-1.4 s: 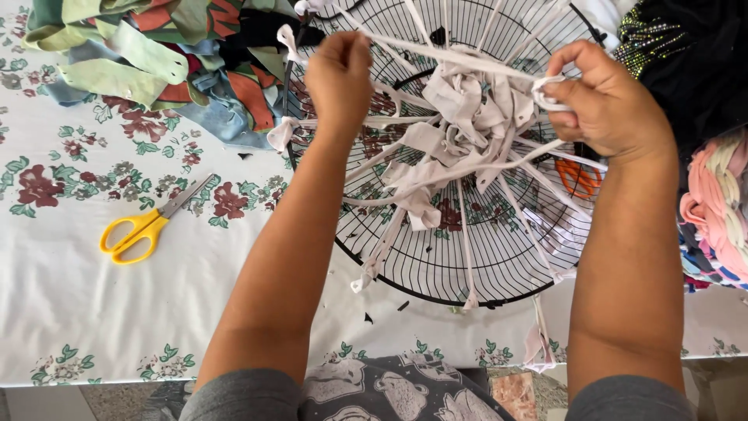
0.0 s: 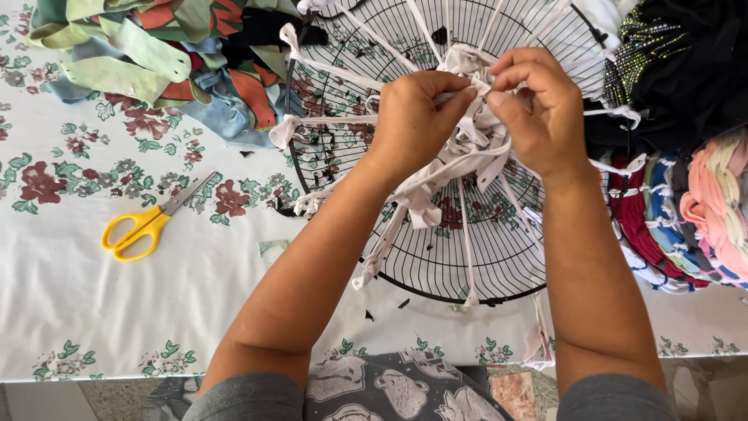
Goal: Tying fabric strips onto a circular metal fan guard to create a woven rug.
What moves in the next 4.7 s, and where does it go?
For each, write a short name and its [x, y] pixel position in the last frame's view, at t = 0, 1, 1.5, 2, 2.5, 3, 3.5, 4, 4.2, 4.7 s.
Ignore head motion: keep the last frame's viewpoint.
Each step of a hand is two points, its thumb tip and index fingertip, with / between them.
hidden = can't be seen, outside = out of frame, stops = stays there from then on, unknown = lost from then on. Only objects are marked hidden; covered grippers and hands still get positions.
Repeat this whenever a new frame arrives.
white fabric strip: [480, 89] [494, 96] [479, 89] [487, 98] [489, 105] [492, 120] [475, 118] [491, 114] [495, 118] [459, 101]
left hand: [470, 96]/[465, 86] [481, 113]/[468, 116] [464, 91]/[463, 77] [470, 98]/[473, 97] [477, 110]/[481, 75] [472, 131]/[453, 131] [452, 135]/[437, 145] [473, 131]/[488, 110] [473, 134]/[481, 126] [401, 101]/[406, 117]
right hand: [494, 97]/[497, 95] [506, 85]/[504, 90] [493, 90]/[487, 96] [489, 102]/[494, 100] [501, 116]/[507, 113] [512, 93]/[513, 116] [502, 65]/[522, 102] [495, 65]/[512, 103] [498, 66]/[506, 94] [490, 69]/[502, 104]

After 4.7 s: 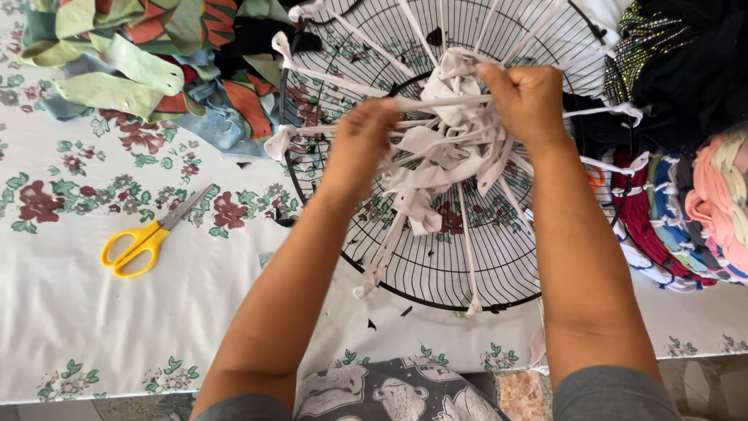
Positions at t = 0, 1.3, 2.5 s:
white fabric strip: [450, 102] [376, 100] hidden
left hand: [391, 105]/[397, 120] [380, 118]/[382, 113] [326, 83]/[264, 32]
right hand: [480, 68]/[495, 102] [411, 6]/[421, 44] unknown

